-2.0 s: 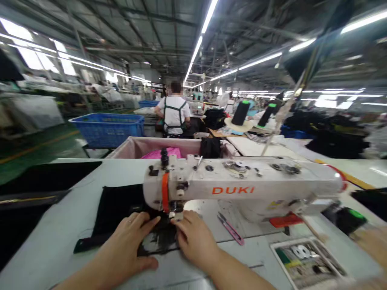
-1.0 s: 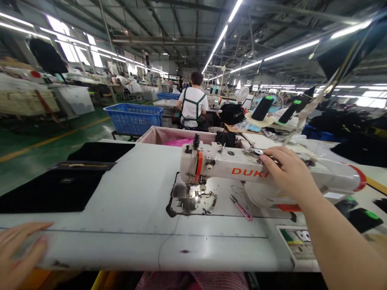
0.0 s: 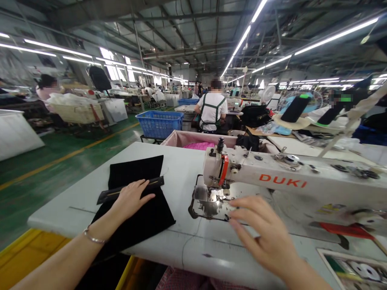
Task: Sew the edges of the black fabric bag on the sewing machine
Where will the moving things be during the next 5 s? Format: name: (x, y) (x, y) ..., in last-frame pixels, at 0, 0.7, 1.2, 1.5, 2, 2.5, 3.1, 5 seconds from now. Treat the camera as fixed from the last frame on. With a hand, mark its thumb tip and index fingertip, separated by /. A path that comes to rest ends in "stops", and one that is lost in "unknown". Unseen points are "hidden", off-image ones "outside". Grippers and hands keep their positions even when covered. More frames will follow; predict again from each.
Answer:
black fabric bag with zipper: (136, 201) (147, 231) (165, 254) (166, 257) (166, 259) (164, 234) (179, 201) (188, 200)
left hand: (153, 193)/(150, 183) (161, 215)/(160, 212) (167, 229)/(171, 221) (163, 230)/(167, 225) (165, 227)/(164, 228) (195, 196)/(193, 196) (204, 204)/(209, 198) unknown
right hand: (239, 221)/(236, 217) (171, 245)/(179, 234) (197, 243)/(193, 243) (199, 246)/(199, 249) (196, 254)/(198, 256) (193, 230)/(190, 227) (211, 218)/(206, 212) (230, 240)/(216, 230)

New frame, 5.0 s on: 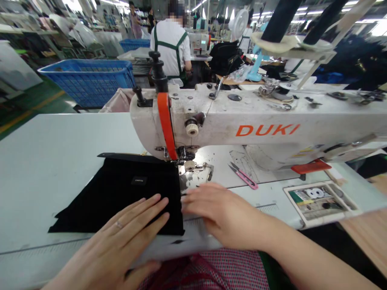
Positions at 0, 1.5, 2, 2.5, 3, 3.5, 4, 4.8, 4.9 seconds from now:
black fabric bag with zipper: (124, 196) (129, 195) (126, 191) (126, 184) (126, 182) (125, 182) (131, 179) stops
right hand: (202, 217)/(183, 213) (183, 230)/(181, 228) (182, 232)/(179, 230) (180, 223)/(177, 219) (177, 222)/(175, 220) (177, 216)/(181, 219) (185, 222)/(182, 221) stops

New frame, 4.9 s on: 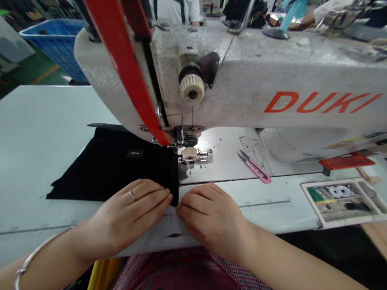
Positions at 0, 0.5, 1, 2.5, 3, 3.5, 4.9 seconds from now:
black fabric bag with zipper: (122, 165) (122, 166) (120, 165) (101, 131) (102, 133) (94, 137) (134, 217)
left hand: (153, 209)/(172, 202) (156, 210)/(174, 202) (161, 207)/(175, 202) (162, 148)/(163, 155) (161, 152)/(168, 152) (152, 153)/(173, 152) (151, 274)/(178, 233)
right hand: (183, 217)/(179, 213) (183, 218)/(180, 214) (182, 215)/(179, 214) (191, 168)/(191, 168) (202, 139)/(199, 141) (197, 166)/(198, 167) (175, 275)/(173, 255)

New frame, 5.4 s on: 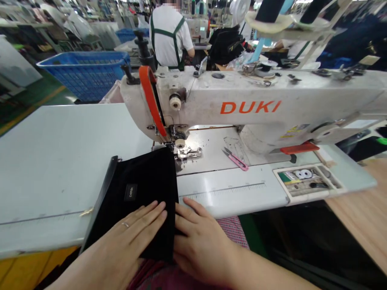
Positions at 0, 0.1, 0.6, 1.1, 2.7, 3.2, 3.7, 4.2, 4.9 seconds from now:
black fabric bag with zipper: (136, 203) (136, 204) (140, 205) (140, 205) (141, 203) (139, 189) (140, 165) (138, 150) (130, 134)
left hand: (135, 247)/(167, 218) (146, 247)/(169, 219) (159, 256)/(179, 238) (161, 257)/(178, 248) unknown
right hand: (172, 254)/(171, 247) (178, 256)/(180, 254) (179, 245)/(181, 260) (178, 261)/(178, 271) (188, 251)/(182, 248) (179, 235)/(172, 231) (177, 201)/(172, 196) (178, 185)/(172, 176) (180, 168)/(174, 161)

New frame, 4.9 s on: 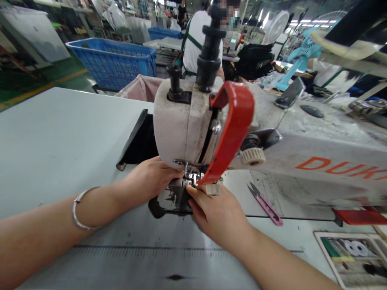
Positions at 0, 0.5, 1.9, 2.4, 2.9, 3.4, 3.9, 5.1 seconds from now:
black fabric bag with zipper: (142, 145) (141, 146) (130, 229) (129, 227) (131, 186) (132, 166) (133, 171) (134, 159)
left hand: (176, 176)/(183, 176) (175, 172)/(182, 173) (174, 284)/(194, 241) (172, 269)/(190, 239) (174, 224)/(187, 204) (172, 198)/(183, 186) (177, 200)/(183, 194) (180, 180)/(182, 181)
right hand: (193, 201)/(187, 188) (202, 195)/(198, 192) (210, 256)/(213, 263) (203, 228)/(187, 224) (199, 216)/(185, 205) (204, 202)/(192, 190) (196, 202)/(196, 199) (198, 192)/(191, 188)

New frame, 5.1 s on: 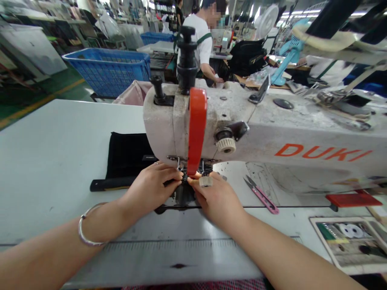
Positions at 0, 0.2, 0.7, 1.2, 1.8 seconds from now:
left hand: (178, 178)/(181, 178) (179, 178)/(181, 178) (178, 177)/(179, 180) (178, 178)/(178, 180) (174, 199)/(177, 172)

